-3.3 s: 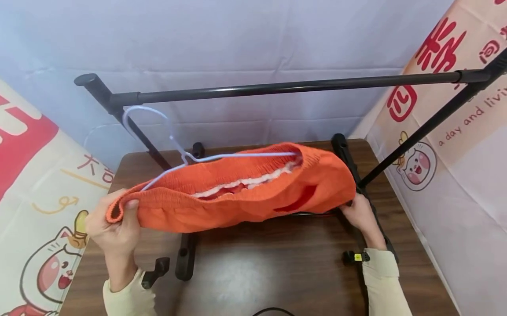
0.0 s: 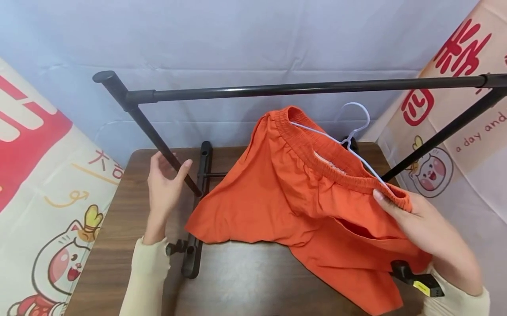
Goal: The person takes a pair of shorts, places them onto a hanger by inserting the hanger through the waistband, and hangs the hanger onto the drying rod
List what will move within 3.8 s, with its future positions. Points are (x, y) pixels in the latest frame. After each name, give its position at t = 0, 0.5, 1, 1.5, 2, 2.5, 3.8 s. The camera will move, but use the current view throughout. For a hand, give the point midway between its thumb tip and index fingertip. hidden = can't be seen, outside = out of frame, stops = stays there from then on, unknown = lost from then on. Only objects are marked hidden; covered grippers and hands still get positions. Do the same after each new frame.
orange shorts: (313, 211) (310, 205) (311, 202) (324, 182) (373, 176) (378, 185) (375, 194)
light blue hanger: (347, 144) (344, 141) (350, 135) (374, 112) (451, 98) (448, 113) (435, 123)
left hand: (186, 157) (197, 148) (192, 148) (187, 154) stops
right hand: (382, 202) (377, 199) (380, 196) (389, 179) (438, 165) (435, 177) unknown

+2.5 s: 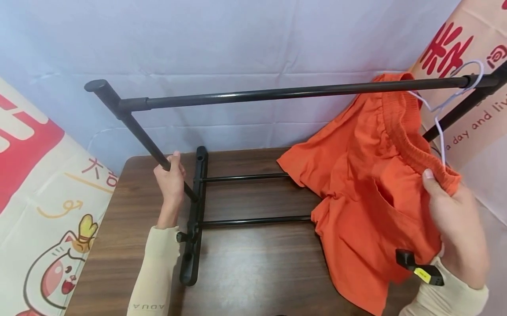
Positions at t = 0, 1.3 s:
light blue hanger: (436, 112) (424, 122)

